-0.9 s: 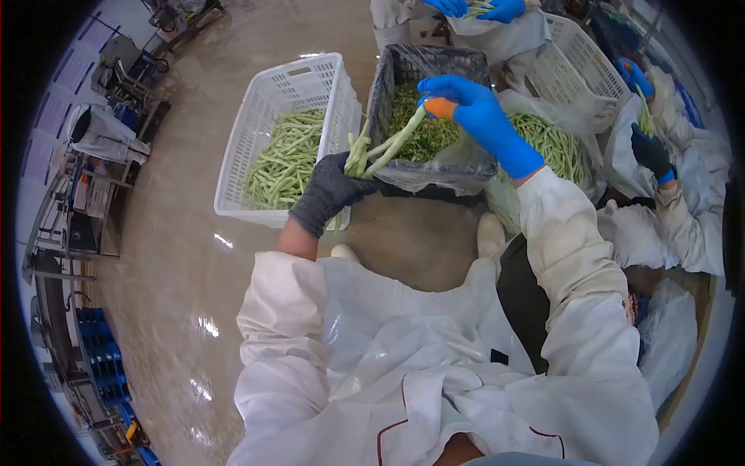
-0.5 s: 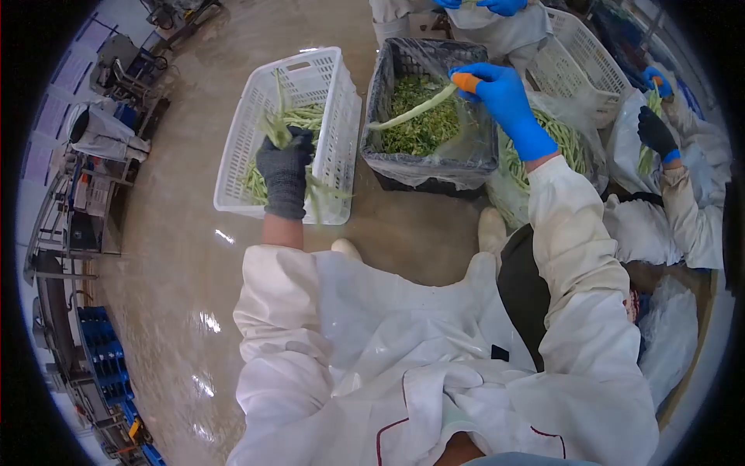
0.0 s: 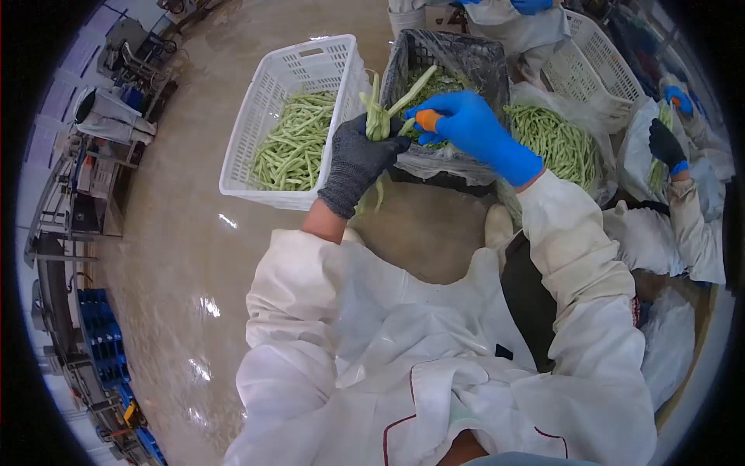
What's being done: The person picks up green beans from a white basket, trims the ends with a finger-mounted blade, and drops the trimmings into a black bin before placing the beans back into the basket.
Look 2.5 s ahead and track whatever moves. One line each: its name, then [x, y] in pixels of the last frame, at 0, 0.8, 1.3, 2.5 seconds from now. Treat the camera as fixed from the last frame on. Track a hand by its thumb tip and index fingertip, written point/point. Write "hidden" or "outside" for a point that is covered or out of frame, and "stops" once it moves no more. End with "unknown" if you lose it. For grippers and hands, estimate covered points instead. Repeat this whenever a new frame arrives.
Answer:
bunch of green beans: [376, 122] [267, 137] [276, 126] [248, 147]
single green bean: hidden [308, 111] [380, 119] [289, 117]
left hand: [407, 143]/[398, 128] [264, 108]/[263, 99] [310, 109]/[303, 94] [226, 120]/[235, 101]
right hand: [421, 121]/[414, 116] [479, 101]/[477, 94] [428, 126]/[422, 116] [468, 122]/[463, 111]

